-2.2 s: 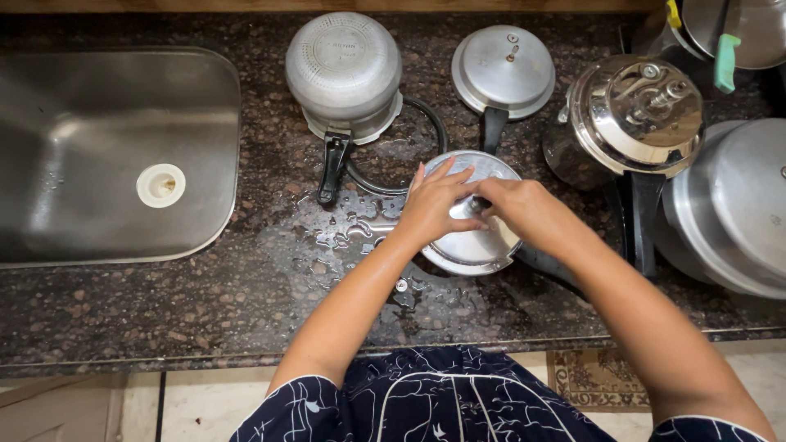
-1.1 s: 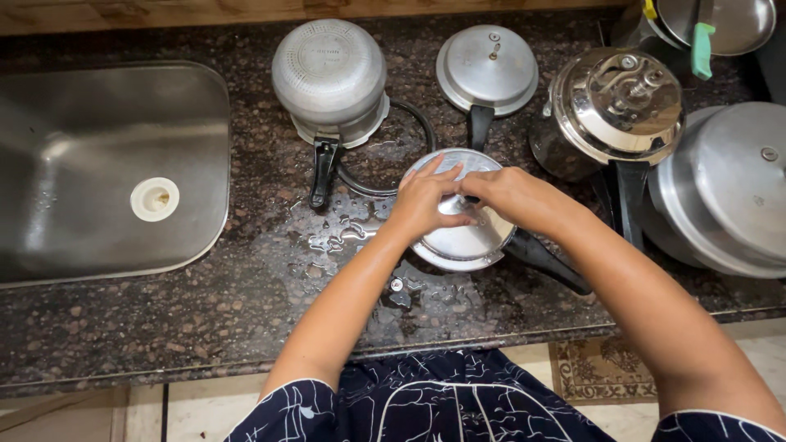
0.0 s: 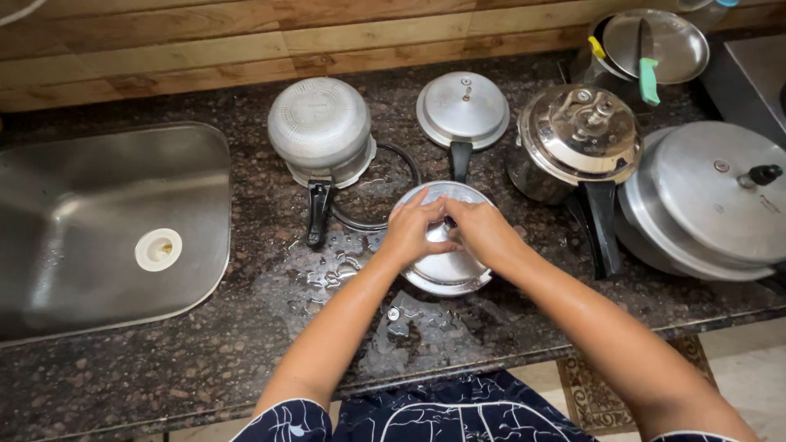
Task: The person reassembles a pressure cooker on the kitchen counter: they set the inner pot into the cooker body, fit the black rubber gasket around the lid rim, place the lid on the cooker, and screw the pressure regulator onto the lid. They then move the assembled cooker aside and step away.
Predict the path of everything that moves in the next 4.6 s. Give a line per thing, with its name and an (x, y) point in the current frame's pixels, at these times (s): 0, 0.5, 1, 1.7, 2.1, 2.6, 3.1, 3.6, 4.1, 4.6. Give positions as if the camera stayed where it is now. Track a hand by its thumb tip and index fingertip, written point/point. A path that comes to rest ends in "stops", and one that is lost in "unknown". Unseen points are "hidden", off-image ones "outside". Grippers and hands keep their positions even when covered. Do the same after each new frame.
small shiny steel pressure cooker: (447, 239) (447, 239) (447, 239) (447, 239) (447, 239) (447, 239) (453, 238) (519, 247) (527, 234) (527, 234)
black-topped pressure regulator: (451, 221) (466, 200) (475, 214) (452, 226) (452, 226) (545, 222) stops
left hand: (455, 253)/(446, 216) (453, 253)/(450, 214) (452, 256)/(450, 215) (455, 255)/(441, 229) (455, 253)/(450, 219) (458, 251)/(455, 209) (428, 184)/(427, 170) (477, 175)/(449, 155) (411, 171)/(394, 146) (344, 199)/(316, 192)
right hand: (454, 227)/(447, 209) (470, 219)/(458, 197) (485, 209)/(466, 199) (462, 235)/(438, 217) (468, 229)/(440, 213) (467, 225)/(479, 191) (522, 302)/(533, 271) (567, 317)/(589, 298) (509, 229)/(523, 203) (412, 173)/(433, 163)

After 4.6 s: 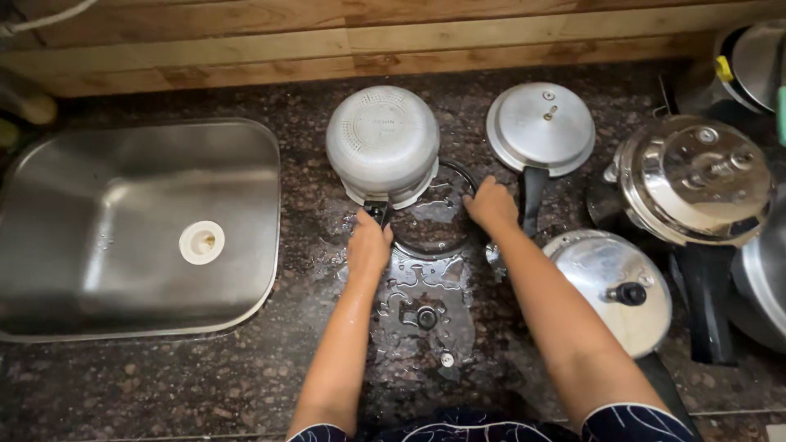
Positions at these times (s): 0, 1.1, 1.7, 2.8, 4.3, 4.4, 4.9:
aluminium cooker body with black handle: (383, 145) (358, 237) (351, 281) (358, 278) (276, 393) stops
aluminium cooker lid with black handle: (540, 129) (540, 129) (540, 129) (534, 137) (348, 258) (336, 267) (357, 292)
black rubber gasket ring: (431, 209) (427, 241) (461, 201) (544, 177) (502, 295) (498, 269) (370, 296)
left hand: (390, 226)/(360, 215) (337, 348)/(379, 332) (346, 379)/(379, 364) (342, 369)/(381, 364) (254, 317)/(269, 282) (247, 324)/(261, 290) (245, 324)/(277, 291)
right hand: (466, 199)/(491, 188) (413, 222)/(397, 188) (445, 176)/(445, 139) (494, 202)/(542, 174) (476, 291)/(472, 292) (473, 249)/(476, 258) (351, 421)/(351, 393)

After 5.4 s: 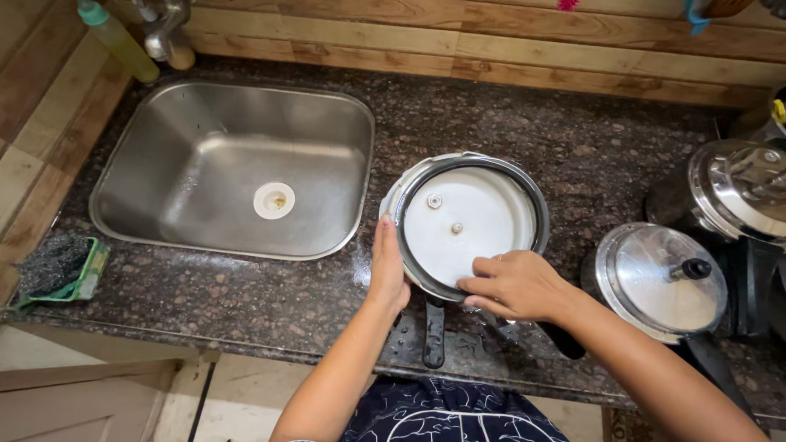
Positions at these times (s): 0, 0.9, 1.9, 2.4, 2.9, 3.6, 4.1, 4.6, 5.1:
aluminium cooker lid with black handle: (464, 226) (467, 232) (448, 215) (490, 257) (487, 263) (476, 240) (471, 250) (461, 243) (456, 248)
black rubber gasket ring: (473, 228) (471, 237) (450, 215) (490, 258) (486, 263) (475, 241) (470, 251) (460, 243) (455, 248)
left hand: (385, 222)/(398, 209) (420, 239)/(404, 214) (416, 257)/(386, 227) (431, 268)/(431, 216) (431, 275)/(435, 221) (418, 269)/(416, 212) (417, 279)/(413, 222) (410, 279)/(401, 226) (408, 282)/(398, 229)
right hand: (468, 304)/(462, 284) (515, 207)/(511, 182) (503, 197)/(512, 157) (502, 188)/(469, 178) (501, 206)/(488, 188) (528, 190)/(536, 173) (519, 206)/(517, 190) (525, 219)/(533, 202) (523, 230)/(520, 213)

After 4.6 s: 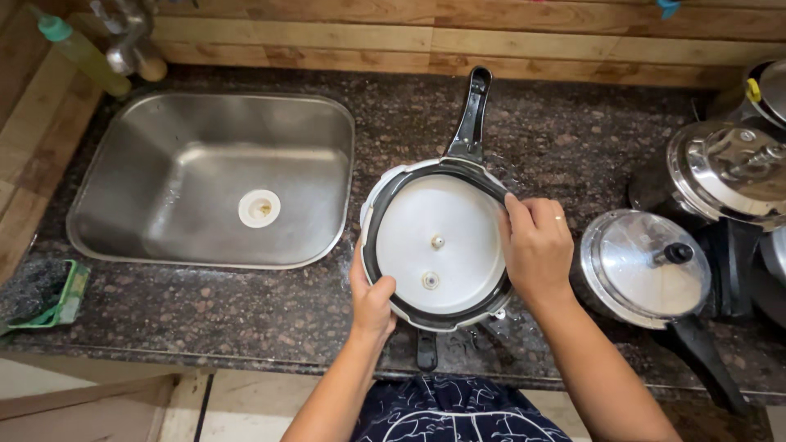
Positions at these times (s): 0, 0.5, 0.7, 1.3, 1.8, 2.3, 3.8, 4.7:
aluminium cooker lid with black handle: (438, 243) (435, 248) (432, 252) (432, 247) (434, 244) (461, 227) (426, 222) (431, 223)
left hand: (392, 283)/(380, 230) (391, 286)/(377, 234) (389, 287)/(373, 237) (387, 290)/(369, 240) (384, 288)/(367, 233) (414, 282)/(420, 276) (362, 239)/(369, 239) (386, 235)/(358, 206)
right hand: (501, 214)/(507, 197) (501, 225)/(496, 209) (496, 228)/(496, 220) (502, 213)/(505, 201) (511, 213)/(509, 205) unknown

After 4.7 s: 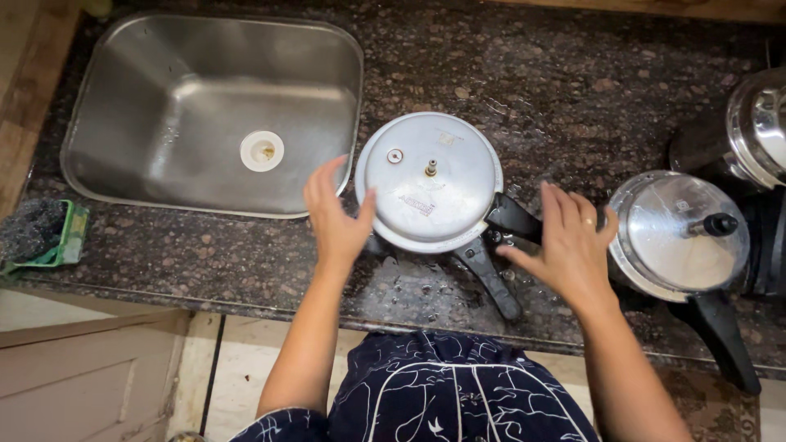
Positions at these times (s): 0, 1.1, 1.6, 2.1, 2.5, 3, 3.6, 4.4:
aluminium cooker body with black handle: (429, 190) (427, 199) (434, 193) (451, 187) (462, 174) stops
aluminium cooker lid with black handle: (429, 180) (427, 190) (435, 185) (451, 179) (461, 169) stops
black plastic regulator cap: hidden hidden hidden (490, 237) (490, 237) (492, 234) (515, 293) (481, 292)
small steel regulator weight: (502, 277) (502, 277) (502, 277) (502, 277) (510, 272) (515, 287) (521, 311) (524, 295)
left hand: (378, 193)/(346, 160) (454, 207)/(440, 141) (450, 205)/(452, 132) (427, 197)/(413, 145) (428, 209)/(411, 160) (435, 262)/(431, 237) (509, 305)/(524, 268) (478, 315)/(474, 274)
right hand: (498, 257)/(544, 188) (514, 267)/(536, 229) (506, 277)/(519, 257) (523, 277)/(532, 263) (504, 275)/(512, 265) (484, 246)/(493, 224) (532, 268)/(496, 287) (523, 308)/(526, 286)

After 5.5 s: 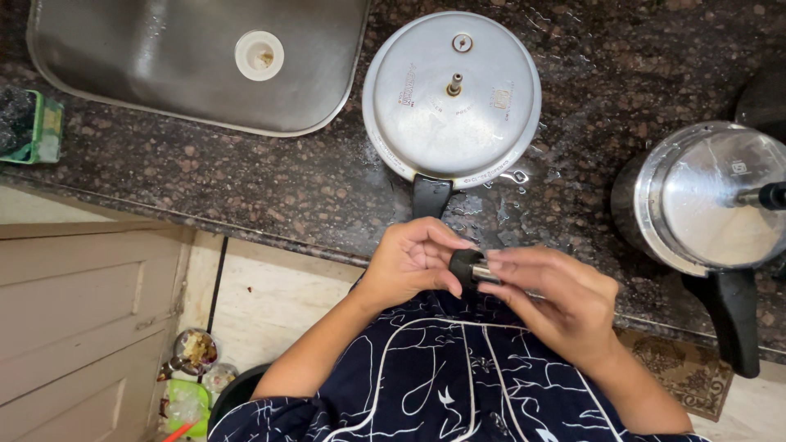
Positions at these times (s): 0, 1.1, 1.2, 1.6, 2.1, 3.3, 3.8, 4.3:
black plastic regulator cap: (464, 268) (472, 272) (472, 269) (467, 254) (464, 254) (454, 243) stops
small steel regulator weight: (486, 273) (490, 276) (491, 273) (486, 258) (485, 257) (474, 246) stops
left hand: (457, 282)/(460, 247) (467, 292)/(466, 257) (466, 289)/(465, 256) (460, 272)/(459, 240) (459, 270)/(458, 238) (449, 259)/(449, 228) stops
right hand: (489, 288)/(498, 267) (484, 266)/(514, 272) (491, 259)/(515, 268) (501, 278)/(503, 246) (499, 285)/(512, 242) (477, 267)/(493, 235) (470, 271)/(495, 235) (473, 275)/(492, 230)

